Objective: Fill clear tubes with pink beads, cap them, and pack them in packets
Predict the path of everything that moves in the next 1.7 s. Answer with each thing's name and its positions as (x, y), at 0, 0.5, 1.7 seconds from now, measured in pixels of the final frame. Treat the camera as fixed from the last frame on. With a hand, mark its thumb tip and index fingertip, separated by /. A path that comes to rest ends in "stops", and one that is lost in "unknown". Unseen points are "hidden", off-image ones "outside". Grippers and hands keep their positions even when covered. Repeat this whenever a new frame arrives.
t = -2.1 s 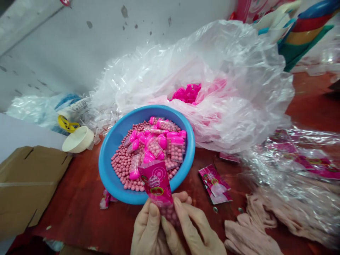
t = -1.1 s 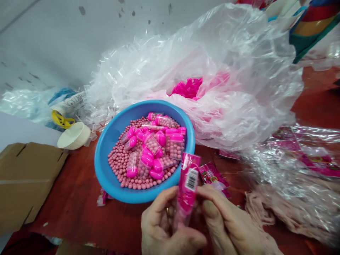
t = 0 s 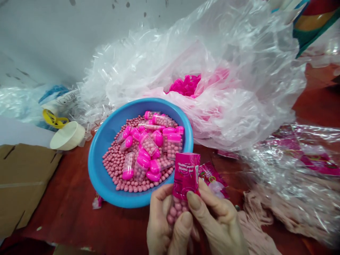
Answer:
bead-filled tube with pink printed sleeve: (184, 186) (179, 185) (193, 183)
left hand: (190, 204)/(176, 188) (177, 200)/(170, 184) (186, 200)/(185, 189)
right hand: (183, 193)/(175, 193) (181, 200)/(173, 189) (190, 183)/(189, 175)

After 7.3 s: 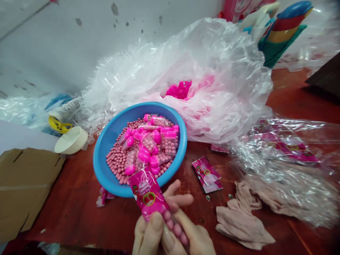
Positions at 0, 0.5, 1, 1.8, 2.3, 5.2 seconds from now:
bead-filled tube with pink printed sleeve: hidden (146, 196) (144, 193) (164, 185) (169, 185) (154, 207)

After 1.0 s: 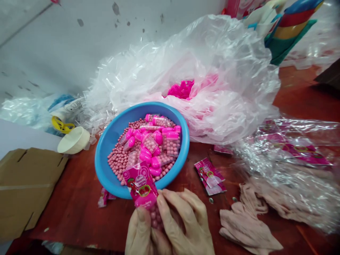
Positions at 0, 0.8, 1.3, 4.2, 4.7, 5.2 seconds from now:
bead-filled tube with pink printed sleeve: (146, 196) (166, 187) (171, 187) (156, 210) (156, 208) (152, 212)
left hand: (146, 201)/(155, 196) (170, 196)/(178, 188) (165, 196)/(161, 189) (162, 216)/(175, 219) (141, 201)/(150, 187) (137, 186)/(142, 195)
right hand: (161, 220)/(157, 200) (174, 208)/(165, 204) (176, 199)/(166, 208) unknown

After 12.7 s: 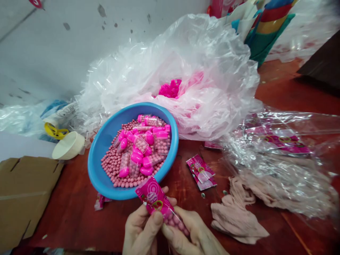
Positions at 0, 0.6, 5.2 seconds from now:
bead-filled tube with pink printed sleeve: (161, 205) (156, 205) (188, 193)
left hand: (161, 207)/(162, 196) (161, 208)/(165, 202) (188, 207)/(181, 197)
right hand: (160, 222)/(158, 230) (160, 225)/(153, 219) (188, 196)/(177, 187)

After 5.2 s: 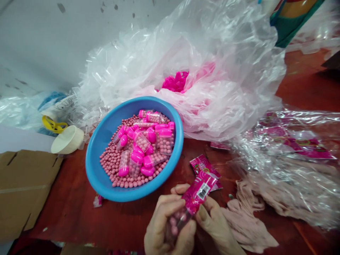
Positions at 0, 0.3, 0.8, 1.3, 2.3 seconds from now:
bead-filled tube with pink printed sleeve: (193, 200) (189, 200) (198, 195) (187, 193) (177, 193)
left hand: (193, 217)/(185, 204) (191, 210)/(184, 202) (187, 207)/(189, 197) (193, 215)/(196, 208) (193, 205)/(182, 186)
right hand: (195, 204)/(180, 192) (183, 210)/(179, 192) (188, 205)/(181, 191) (195, 194)/(187, 187) (198, 197)/(193, 207)

